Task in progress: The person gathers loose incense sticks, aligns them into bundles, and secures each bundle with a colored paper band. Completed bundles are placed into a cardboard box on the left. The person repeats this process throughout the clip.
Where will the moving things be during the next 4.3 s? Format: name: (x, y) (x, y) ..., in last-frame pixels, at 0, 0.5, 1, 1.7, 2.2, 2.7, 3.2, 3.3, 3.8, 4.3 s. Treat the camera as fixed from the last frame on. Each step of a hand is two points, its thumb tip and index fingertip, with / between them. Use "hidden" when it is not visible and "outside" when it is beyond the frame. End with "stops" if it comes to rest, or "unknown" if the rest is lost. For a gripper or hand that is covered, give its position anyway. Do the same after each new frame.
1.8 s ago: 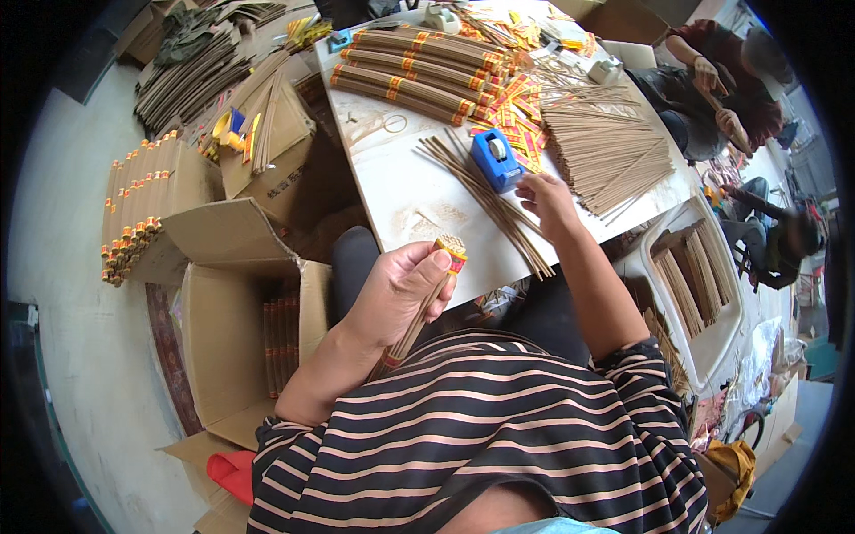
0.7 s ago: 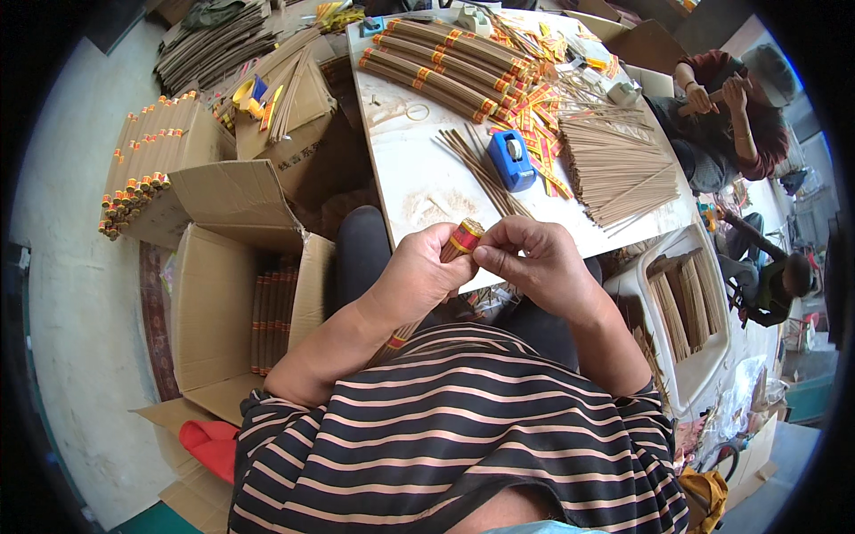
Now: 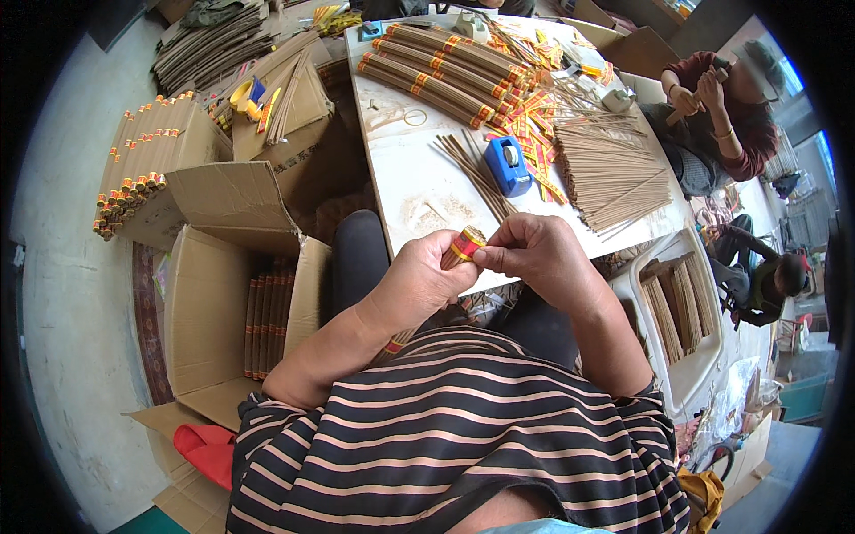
bundle of brown incense sticks: (427, 296) (429, 299) (435, 301) (439, 300) (452, 154) (527, 168) (460, 195) (459, 200) (461, 190) (460, 187)
left hand: (479, 265)/(480, 258) (480, 263)/(480, 267) (457, 228)/(483, 223) (456, 218)/(499, 209) (217, 79)/(290, 44) (411, 217)/(401, 209) (497, 115)/(477, 117) (469, 76)/(452, 106) (490, 67)/(465, 97) (507, 131)/(467, 91)
right hand: (477, 255)/(492, 257) (475, 263)/(496, 236) (478, 262)/(484, 226) (478, 263)/(468, 247) (456, 307)/(440, 265) (484, 181)/(489, 180) (426, 227)/(434, 222) (422, 230)/(443, 238) (421, 213)/(435, 202) (417, 206)/(423, 182)

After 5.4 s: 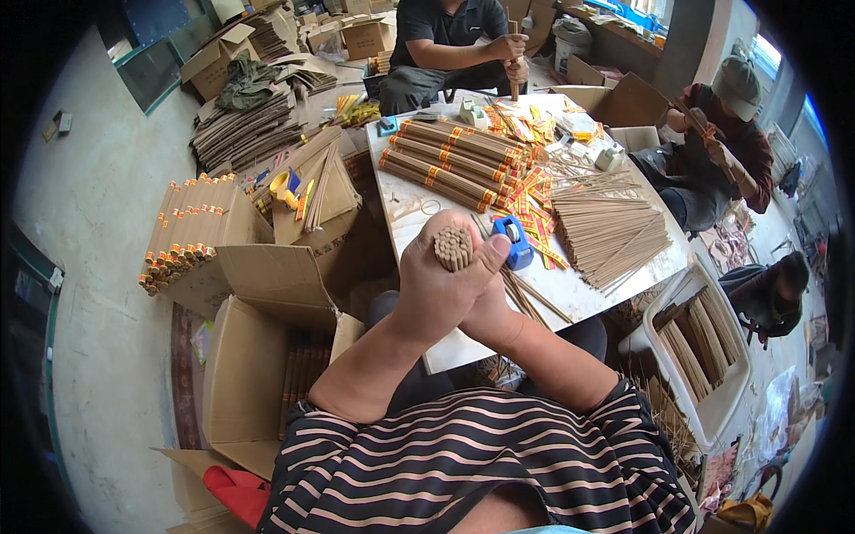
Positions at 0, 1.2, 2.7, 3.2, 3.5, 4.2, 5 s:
bundle of brown incense sticks: (458, 260) (481, 304) (463, 341) (467, 339) (457, 351) stops
red and yellow paper band: hidden hidden (545, 252) (531, 294) (489, 346) (478, 346) (494, 360)
left hand: (499, 234)/(472, 249) (496, 318)/(496, 293) (471, 326)/(472, 354) (471, 327)/(475, 353) (469, 334)/(477, 357) (459, 337)/(478, 355) (463, 337)/(476, 363)
right hand: (432, 283)/(435, 259) (486, 273)/(489, 276) (541, 248)/(546, 242) (527, 285)/(529, 290) (485, 340)/(493, 350) (475, 345)/(488, 354) (477, 348)/(493, 350)

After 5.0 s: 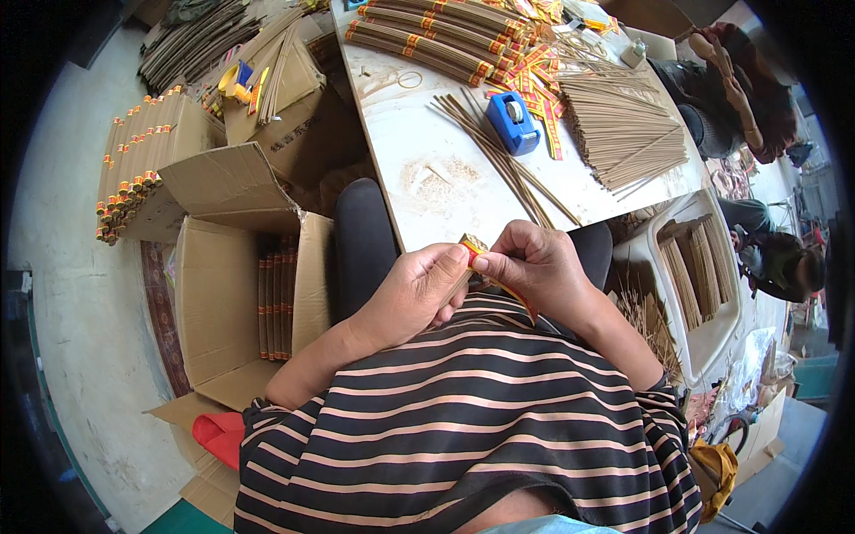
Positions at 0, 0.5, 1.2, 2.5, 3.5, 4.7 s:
bundle of brown incense sticks: (452, 271) (457, 262) (475, 276) (463, 307) (473, 287) (456, 245)
red and yellow paper band: (497, 278) (478, 241) (486, 254) (487, 300) (511, 295) (544, 124)
left hand: (459, 248)/(474, 280) (470, 250)/(471, 242) (489, 268)/(455, 216) (474, 259)/(496, 246) (493, 277)/(482, 238) (464, 240)/(470, 262)
right hand: (476, 262)/(494, 263) (479, 257)/(482, 252) (495, 279)/(478, 264) (504, 300)/(489, 285) (522, 297)/(507, 226) (544, 129)/(554, 129)

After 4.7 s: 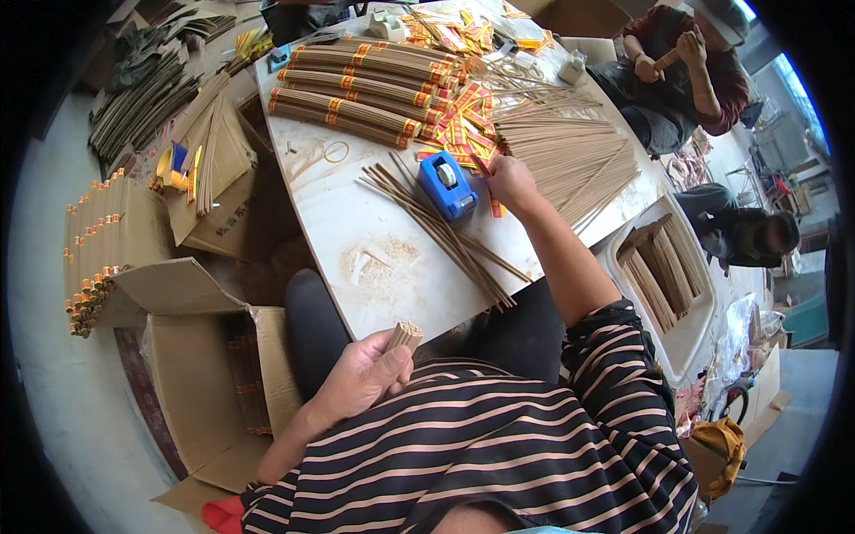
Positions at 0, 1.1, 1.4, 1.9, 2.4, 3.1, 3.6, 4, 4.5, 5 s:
bundle of brown incense sticks: (399, 347) (400, 353) (398, 351) (397, 348) (396, 349) (390, 391) (386, 384) (388, 382) (391, 379) (397, 361)
red and yellow paper band: hidden (486, 159) (479, 172) (479, 171) (463, 301) (411, 356) (407, 357) (406, 357) (411, 356) (403, 336)
left hand: (406, 345)/(417, 357) (408, 352)/(423, 349) (407, 347)/(419, 352) (406, 345)/(418, 352) (408, 348)/(422, 352) (394, 365)/(423, 356) (394, 373)/(424, 366) (393, 367)/(423, 367) (393, 366)/(419, 374) (404, 360)/(401, 331)
right hand: (484, 176)/(494, 173) (484, 172)/(497, 176) (475, 185)/(491, 178) (480, 180)/(485, 173) (466, 294)/(460, 295) (415, 363)/(429, 362) (410, 371)/(423, 369) (410, 370)/(422, 370) (412, 370)/(429, 355) (417, 358)/(423, 350)

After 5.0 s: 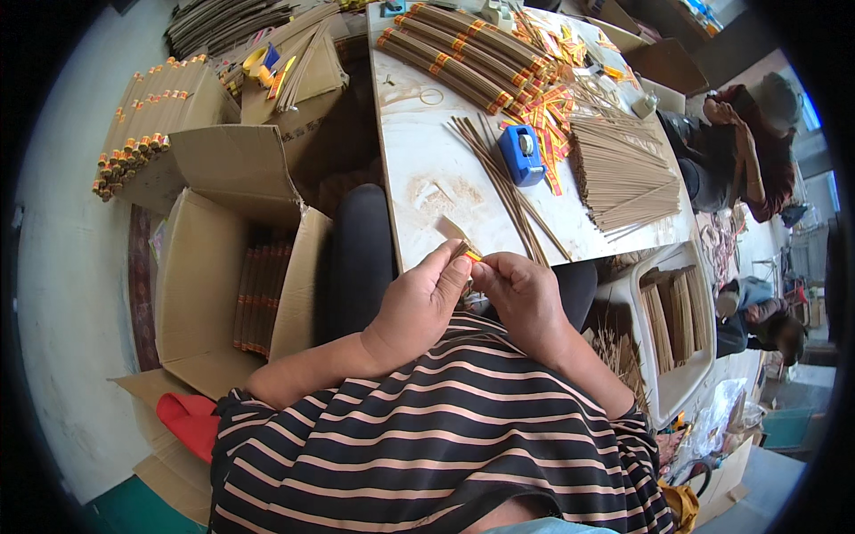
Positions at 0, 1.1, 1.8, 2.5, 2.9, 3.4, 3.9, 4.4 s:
bundle of brown incense sticks: (452, 271) (475, 306) (472, 313) (464, 320) (464, 320) (460, 316) (443, 287) (451, 288)
red and yellow paper band: (466, 248) (491, 292) (498, 307) (500, 312) (498, 310) (493, 288) (468, 272) (468, 269)
left hand: (466, 264)/(460, 249) (500, 302)/(468, 252) (494, 305)/(476, 255) (477, 277)/(480, 254) (483, 282)/(490, 264) (482, 282)/(494, 270) (464, 278)/(452, 234) (463, 269)/(472, 272)
right hand: (475, 271)/(478, 270) (501, 318)/(492, 301) (501, 313)/(492, 295) (516, 321)/(498, 300) (518, 323)/(498, 304) (520, 321)/(495, 312) (476, 286)/(479, 284) (475, 285)/(485, 283)

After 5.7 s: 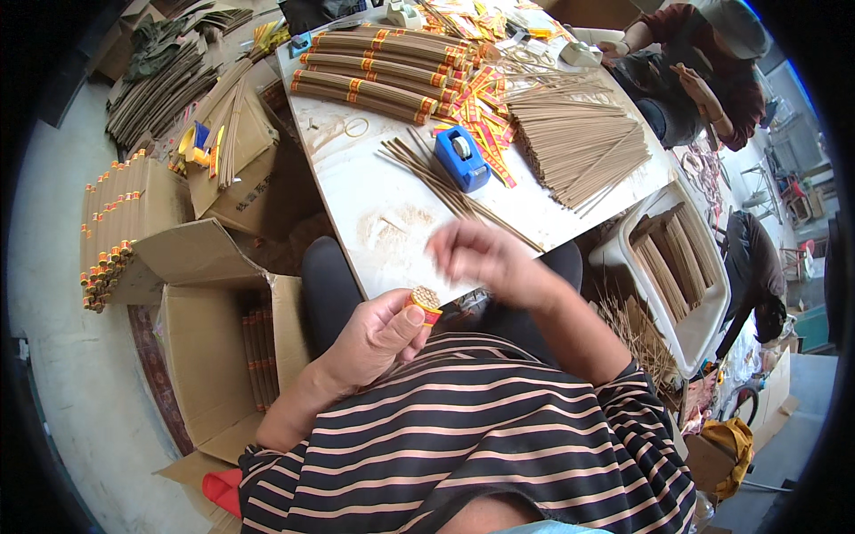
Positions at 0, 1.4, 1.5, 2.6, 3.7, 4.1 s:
bundle of brown incense sticks: (407, 327) (373, 338) (371, 341) (380, 342) stops
red and yellow paper band: (425, 310) (399, 290) (398, 290) (400, 293) (404, 300) (405, 301)
left hand: (416, 307)/(431, 321) (391, 292)/(408, 305) (389, 289)/(406, 298) (415, 315)/(420, 297) (411, 309)/(423, 305) (414, 310)/(418, 299)
right hand: (447, 263)/(438, 248) (483, 187)/(483, 194) (473, 203)/(474, 212) (413, 306)/(424, 302) (419, 311)/(431, 308) (421, 313)/(432, 311)

